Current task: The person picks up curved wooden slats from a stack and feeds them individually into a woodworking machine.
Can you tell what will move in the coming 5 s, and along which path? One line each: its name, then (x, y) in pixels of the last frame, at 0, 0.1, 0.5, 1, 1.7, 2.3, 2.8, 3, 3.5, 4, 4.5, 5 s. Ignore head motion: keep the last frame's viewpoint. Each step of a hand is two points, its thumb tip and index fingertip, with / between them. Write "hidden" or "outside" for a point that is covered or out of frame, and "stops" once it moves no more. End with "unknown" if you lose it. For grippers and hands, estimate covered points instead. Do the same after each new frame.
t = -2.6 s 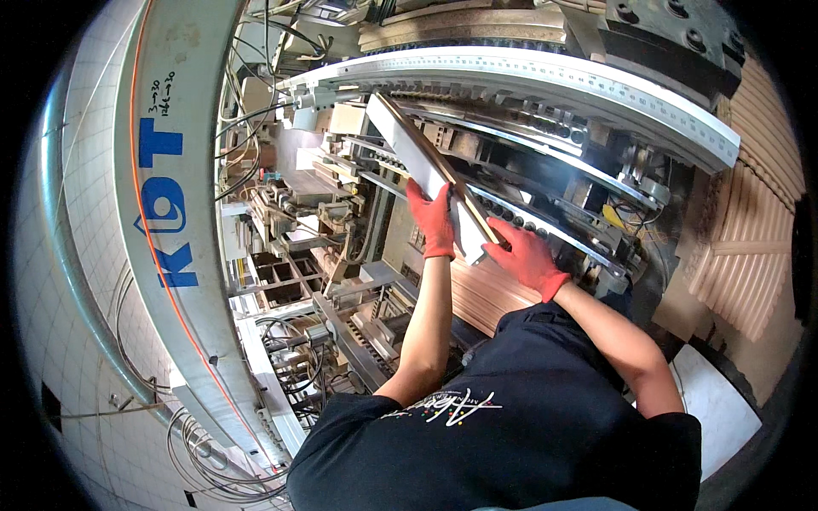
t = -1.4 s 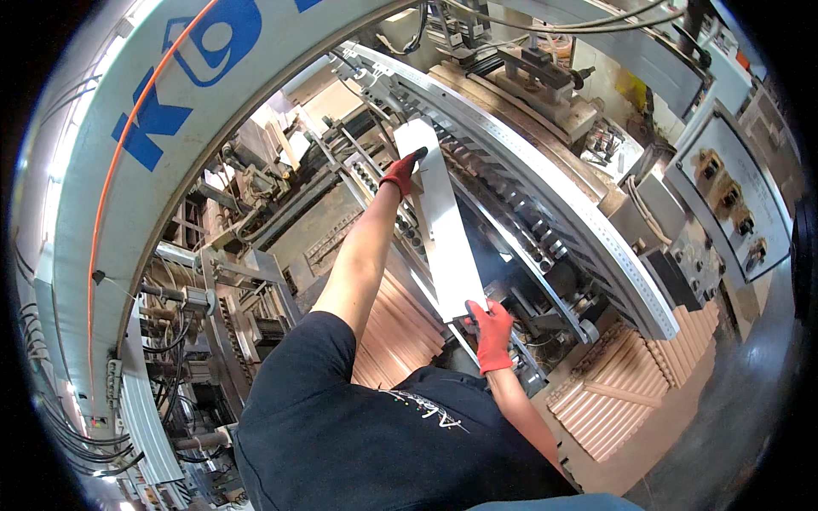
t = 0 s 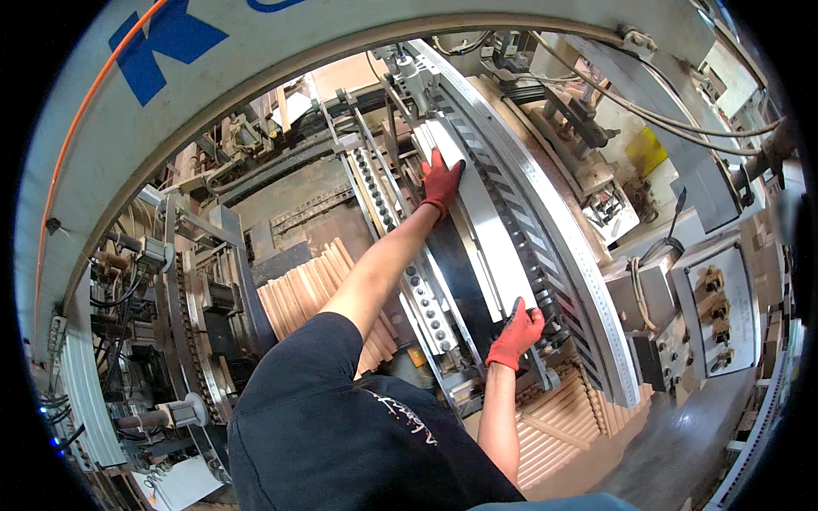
white drilling jig: (483, 217) (487, 211) (488, 200) (478, 210) (481, 215) (477, 212) (482, 208) (478, 204) (476, 207) stops
left hand: (462, 166)/(433, 146) (467, 164)/(438, 148) (468, 155)/(440, 144) (454, 156)/(430, 147) (458, 181)/(452, 179) (448, 175)/(455, 185) (448, 175)/(447, 192) (446, 173)/(447, 191) (448, 175)/(449, 194) (473, 193)/(455, 192) (454, 181)/(454, 192) (450, 179)/(455, 194)
right hand: (523, 299)/(531, 306) (529, 297)/(536, 302) (533, 291)/(532, 289) (511, 285)/(529, 284) (517, 303)/(529, 294) (499, 301)/(521, 290) (501, 328)/(513, 311) (466, 367)/(479, 348) (465, 362)/(471, 345) (471, 361)/(477, 350) stops

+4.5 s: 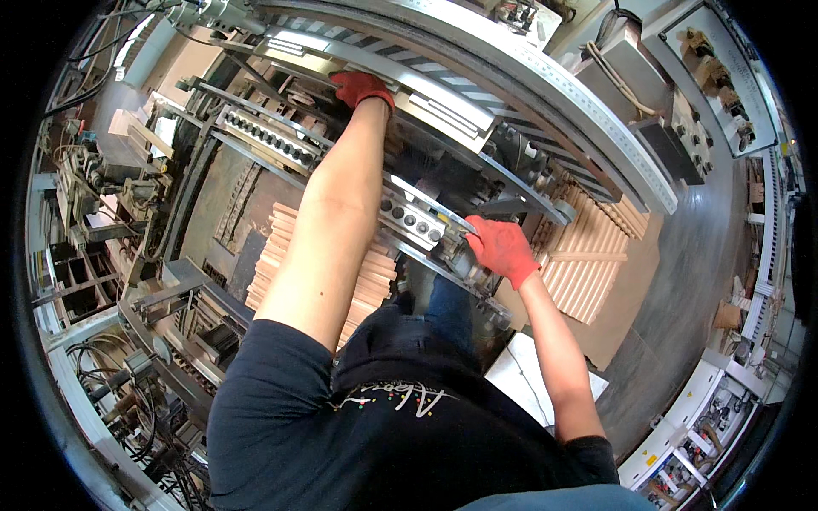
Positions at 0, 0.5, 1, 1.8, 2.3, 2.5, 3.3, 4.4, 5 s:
white drilling jig: (380, 84) (380, 84) (386, 80) (387, 79) (385, 85) (361, 108) (322, 127) (280, 382) (280, 382)
wooden slat: hidden hidden hidden hidden hidden (411, 116) (371, 100) (270, 254) (255, 329)
left hand: (337, 72)/(347, 84) (333, 75)/(349, 85) (340, 69)/(349, 82) (458, 105)/(431, 102) (411, 123)/(407, 121) (385, 155)/(354, 152) (411, 156)/(357, 139) (345, 287)/(320, 279) (347, 320)/(333, 325)
right hand: (470, 238)/(472, 224) (471, 237)/(472, 224) (470, 238)/(472, 223) (470, 208)/(475, 197) (466, 127)/(457, 130) (437, 164)/(432, 168) (422, 155)/(425, 152) (444, 261)/(436, 254) (370, 333)/(364, 324)

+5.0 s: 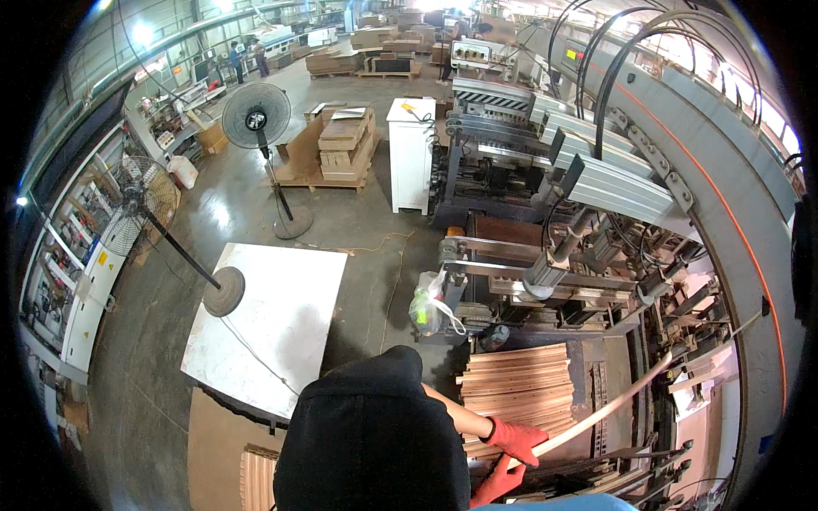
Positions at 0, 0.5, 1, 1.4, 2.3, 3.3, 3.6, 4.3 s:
wooden slat: (594, 418) (608, 433) (626, 413) (605, 402) (519, 406) (525, 421) stops
left hand: (535, 463)/(537, 446) (530, 473)/(536, 455) (553, 465)/(563, 443) (550, 456)/(550, 439) (490, 419)/(488, 409) (485, 432)/(491, 422) (483, 433)/(486, 427) (472, 444)/(472, 441)
right hand: (507, 454)/(511, 453) (508, 457)/(516, 462) (506, 459)/(513, 465) (495, 460)/(510, 464) (453, 506)/(458, 508) outside outside outside

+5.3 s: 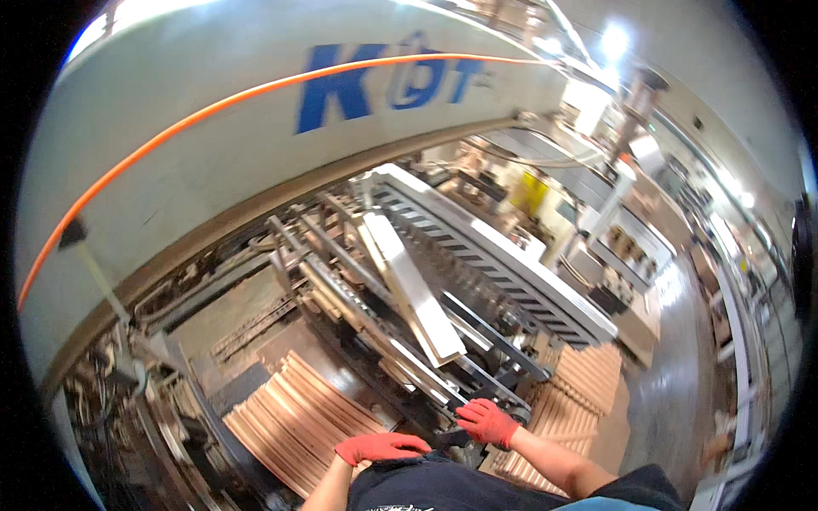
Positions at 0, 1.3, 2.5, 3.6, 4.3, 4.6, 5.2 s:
left hand: (415, 457)/(426, 452) (476, 460)/(473, 460) (507, 406)/(491, 402) (699, 388)/(687, 384) (556, 241)/(560, 246) (543, 330)/(534, 339) (504, 356)/(490, 362)
right hand: (468, 430)/(459, 423) (460, 422)/(459, 409) (463, 419)/(454, 408) (463, 418)/(457, 398) (462, 423)/(454, 404) (462, 423)/(454, 406) (470, 426)/(463, 408)

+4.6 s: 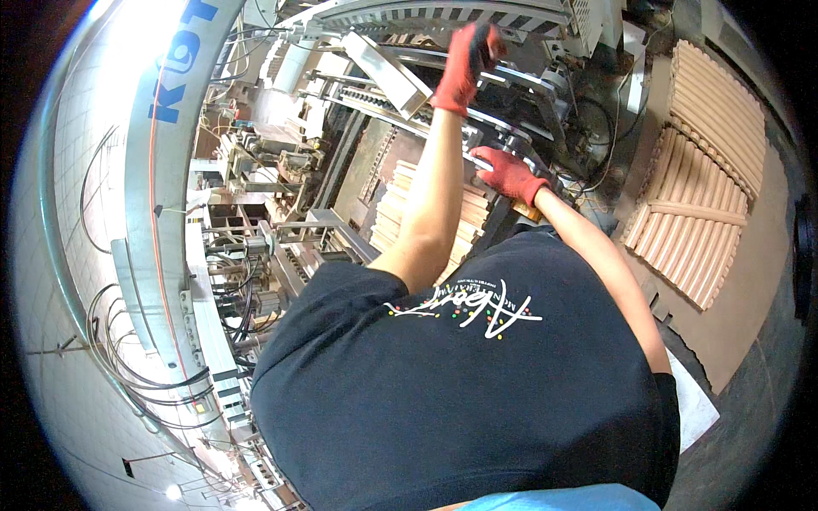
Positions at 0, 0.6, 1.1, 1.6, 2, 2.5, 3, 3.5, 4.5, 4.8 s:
left hand: (481, 37)/(491, 51) (503, 84)/(503, 97) (512, 92)/(509, 104) (523, 107)/(515, 116) (524, 106)/(518, 117) (524, 103)/(520, 116) (525, 101)/(523, 113) (536, 105)/(539, 117) (533, 102)/(534, 111) (527, 101)/(524, 106)
right hand: (480, 175)/(473, 158) (483, 177)/(477, 158) (507, 187)/(505, 173) (470, 219)/(467, 206) (421, 232)/(411, 227) (412, 252)/(415, 245) (400, 246)/(368, 231) (394, 245)/(377, 226) (448, 218)/(435, 187) (459, 228)/(465, 197)

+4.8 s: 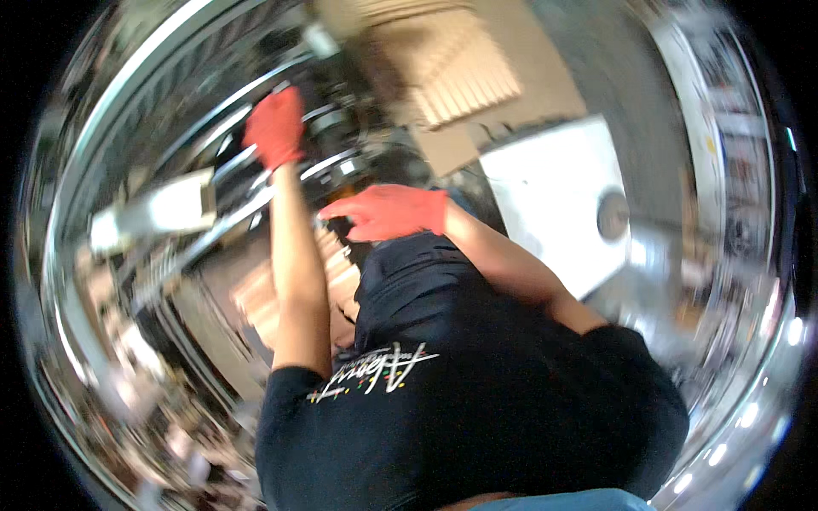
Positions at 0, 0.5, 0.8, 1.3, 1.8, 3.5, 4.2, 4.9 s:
wooden slat: hidden hidden hidden hidden hidden (484, 32) (433, 62) (235, 188)
left hand: (288, 93)/(285, 105) (271, 105)/(265, 120) (262, 98)/(253, 110) (226, 119)/(211, 128) (435, 113)/(431, 100) (471, 89)/(479, 104) (460, 68)/(416, 50) (160, 237)/(156, 201)
right hand: (359, 235)/(329, 212) (495, 293)/(496, 291) (478, 277)/(478, 278) (495, 157)/(492, 158) (473, 204)/(473, 205) (485, 156)/(480, 154) (505, 102)/(499, 80) (429, 147)/(417, 131)

